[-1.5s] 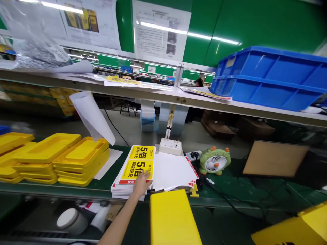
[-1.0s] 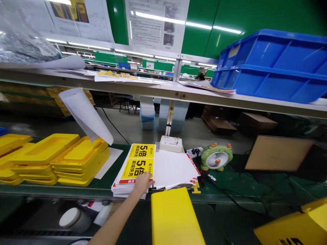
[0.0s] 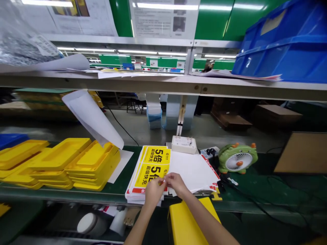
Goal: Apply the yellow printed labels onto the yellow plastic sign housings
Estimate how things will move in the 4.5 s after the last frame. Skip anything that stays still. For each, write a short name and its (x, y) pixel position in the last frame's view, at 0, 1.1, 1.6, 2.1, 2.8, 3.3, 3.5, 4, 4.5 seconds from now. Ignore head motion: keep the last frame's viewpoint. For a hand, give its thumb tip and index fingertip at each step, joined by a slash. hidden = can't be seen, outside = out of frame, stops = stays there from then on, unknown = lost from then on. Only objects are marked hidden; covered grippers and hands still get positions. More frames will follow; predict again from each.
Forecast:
yellow printed label: (152, 175) (156, 177) (115, 196) outside outside outside outside outside outside
yellow printed label: (157, 156) (160, 157) (145, 166) (150, 162) stops
white backing sheet with red strip: (154, 167) (158, 169) (153, 181) (157, 180) stops
left hand: (165, 181)/(165, 183) (167, 184)/(166, 183) (88, 206)/(91, 197) outside outside outside outside outside outside
right hand: (164, 177)/(165, 179) (166, 181)/(171, 179) (180, 180)/(174, 178) outside outside outside outside outside outside

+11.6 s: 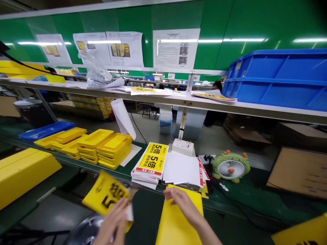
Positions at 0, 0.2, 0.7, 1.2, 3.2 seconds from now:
yellow printed label: (108, 196) (171, 196) (184, 234) (185, 233) (185, 237)
yellow plastic sign housing: (180, 219) (180, 219) (180, 219) (180, 219) outside
left hand: (139, 222)/(144, 209) outside/(183, 229) (171, 240)/(165, 229) (172, 243)/(166, 234) (197, 206)/(192, 188)
right hand: (174, 188)/(170, 191) (183, 213)/(180, 210) outside/(204, 242) outside/(207, 241) outside

